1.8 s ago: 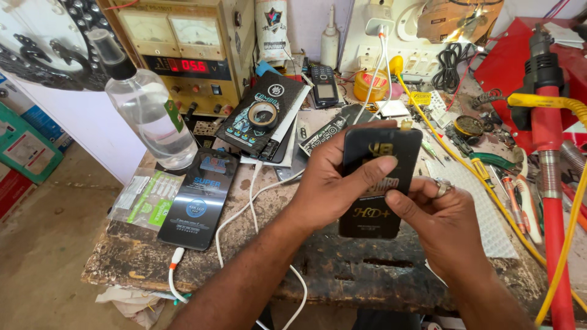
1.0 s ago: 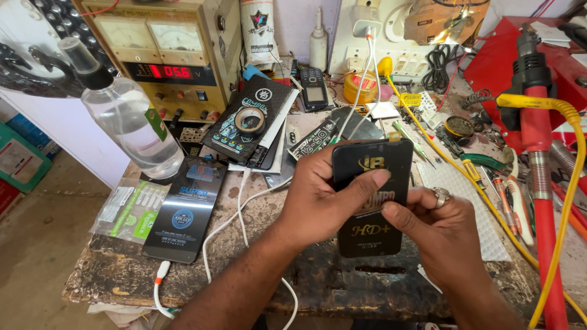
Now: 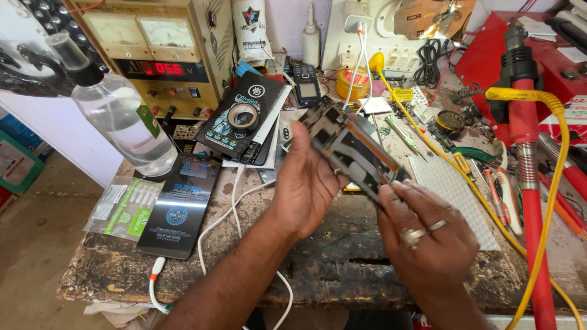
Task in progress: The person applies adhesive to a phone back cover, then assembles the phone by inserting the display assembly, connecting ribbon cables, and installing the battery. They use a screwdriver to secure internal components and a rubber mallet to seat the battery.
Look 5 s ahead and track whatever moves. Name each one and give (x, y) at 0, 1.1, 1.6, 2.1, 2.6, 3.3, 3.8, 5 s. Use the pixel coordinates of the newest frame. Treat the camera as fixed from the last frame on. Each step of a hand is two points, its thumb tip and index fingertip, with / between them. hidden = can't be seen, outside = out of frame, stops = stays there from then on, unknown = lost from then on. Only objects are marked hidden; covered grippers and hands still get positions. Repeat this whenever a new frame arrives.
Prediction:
opened smartphone with display and orange ribbon cables: (356, 156) (335, 163) (337, 163) (341, 161) (384, 193) (342, 148) (352, 153) (357, 234)
bubble wrap pouch: (452, 194) (452, 194) (452, 194) (452, 194) (452, 194) (446, 200) (366, 210) (370, 257)
small blue backing film strip: hidden hidden hidden (389, 199) hidden hidden hidden (406, 206)
left hand: (294, 125)/(347, 118) (338, 150)/(346, 126) (339, 157)/(349, 126) (338, 152)/(339, 119) (354, 178)/(368, 139) (333, 138)/(343, 121) (333, 141)/(350, 122) (392, 222)/(391, 215)
right hand: (378, 203)/(387, 189) (391, 241)/(388, 224) (384, 221)/(380, 206) (386, 209)/(395, 179) (437, 195)/(428, 170) (434, 222)/(464, 209) (424, 240)/(425, 230) (413, 233)/(428, 232)

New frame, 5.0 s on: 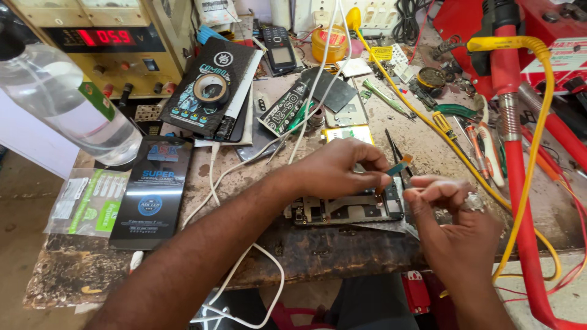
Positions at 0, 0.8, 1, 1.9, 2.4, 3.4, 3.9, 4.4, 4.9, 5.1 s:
small blue backing film strip: (396, 169) hidden hidden (397, 187) (428, 191) (500, 200) stops
left hand: (383, 186)/(381, 179) (391, 190)/(390, 183) (392, 190)/(388, 185) (390, 195)/(388, 188) (368, 199)/(374, 184) (317, 226)/(327, 158) (316, 222)/(329, 146) (317, 220)/(328, 140) stops
right hand: (406, 194)/(421, 192) (405, 190)/(405, 179) (398, 189)/(403, 182) (408, 189)/(410, 181) (473, 173)/(469, 159) (408, 218)/(403, 198) (394, 234)/(373, 203) (394, 234)/(369, 202) (383, 231)/(359, 195) (379, 229)/(350, 192)

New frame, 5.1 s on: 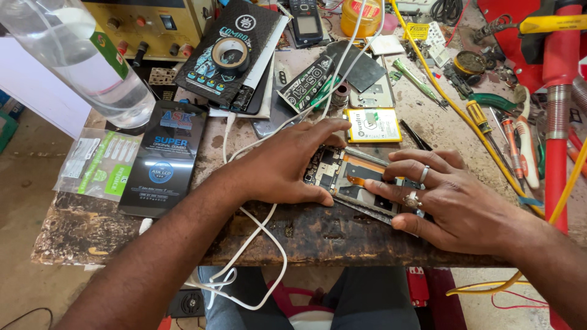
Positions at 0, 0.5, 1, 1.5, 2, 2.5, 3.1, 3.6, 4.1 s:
opened smartphone with display and orange ribbon cables: (360, 182) (362, 182) (359, 179) (363, 181) (375, 181) (411, 118) (403, 126) (390, 138) (392, 145)
left hand: (328, 205)/(348, 120) (328, 204)/(347, 119) (328, 204)/(345, 117) (328, 206)/(345, 118) (328, 209)/(335, 101) (432, 172)/(381, 109) (396, 131)/(401, 125) (384, 123)/(398, 117) (386, 129)/(389, 134)
right hand: (395, 222)/(367, 180) (387, 210)/(360, 180) (372, 208)/(345, 184) (379, 225)/(385, 148) (389, 224)/(392, 148) (396, 172)/(470, 110) (371, 176)/(452, 125) (416, 132)/(444, 103) (399, 136)/(406, 121)

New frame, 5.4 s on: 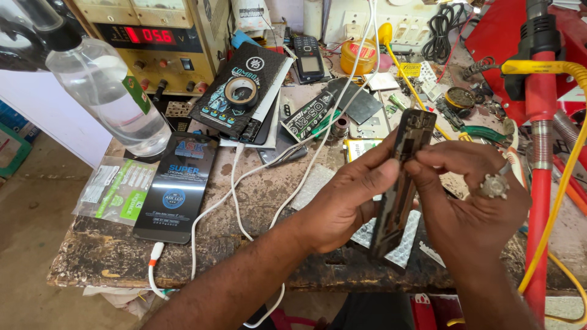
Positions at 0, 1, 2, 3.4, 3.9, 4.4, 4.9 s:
opened smartphone with display and orange ribbon cables: (400, 183) (408, 200) (407, 203) (408, 206) (407, 200) (403, 189) (406, 195)
left hand: (388, 163)/(411, 132) (394, 185)/(396, 111) (392, 194)/(397, 113) (391, 198)/(401, 122) (392, 187)/(401, 112) (388, 196)/(387, 106) (398, 210)/(397, 115)
right hand: (410, 160)/(424, 158) (411, 176)/(416, 165) (409, 183)/(413, 174) (412, 185)/(422, 176) (426, 194)/(439, 183) (407, 199)/(430, 185) (411, 206)/(426, 183)

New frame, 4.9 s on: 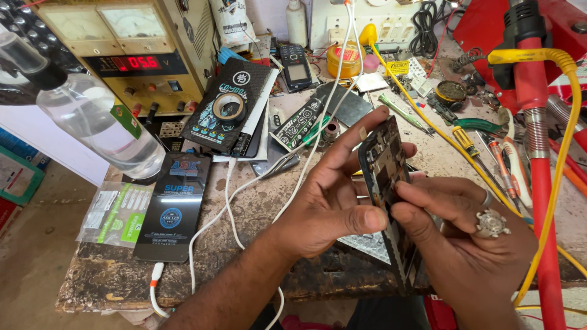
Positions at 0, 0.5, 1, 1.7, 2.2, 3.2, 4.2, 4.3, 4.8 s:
opened smartphone with display and orange ribbon cables: (391, 200) (392, 200) (391, 202) (384, 196) (384, 193) (381, 194) (388, 136) (387, 137) (399, 140)
left hand: (379, 218)/(377, 119) (381, 215)/(378, 114) (375, 214)/(377, 124) (371, 199)/(388, 143) (368, 198)/(382, 142) (368, 188)/(375, 116) (386, 185)/(385, 160) (383, 183)/(383, 166) (382, 170)/(387, 165)
right hand: (399, 209)/(411, 185) (399, 208)/(409, 184) (397, 209)/(404, 186) (389, 202)/(387, 184) (389, 196)/(387, 179) (389, 187)/(383, 184) (409, 191)/(408, 159) (403, 195)/(404, 165) (406, 206)/(414, 168)

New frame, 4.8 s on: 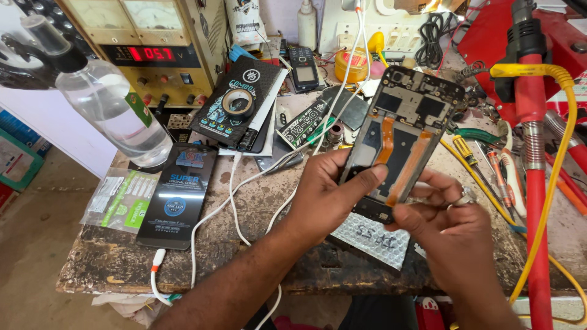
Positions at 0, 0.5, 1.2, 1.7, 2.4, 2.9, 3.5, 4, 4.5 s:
opened smartphone with display and orange ribbon cables: (400, 144) (416, 165) (429, 172) (431, 171) (426, 170) (424, 169) (423, 171) (424, 173) (425, 175)
left hand: (382, 171)/(388, 167) (390, 190)/(396, 187) (403, 200)/(405, 201) (405, 201)/(410, 198) (401, 195)/(401, 196) (399, 193)/(399, 196) (401, 197)/(399, 199) (403, 198)/(394, 207) (403, 201)/(400, 200)
right hand: (403, 208)/(413, 172) (409, 191)/(411, 170) (418, 179)/(431, 156) (424, 172)/(432, 158) (415, 168)/(424, 157) (413, 165)/(425, 154) (420, 166)/(429, 152) (418, 167)/(428, 152) (426, 168)/(434, 150)

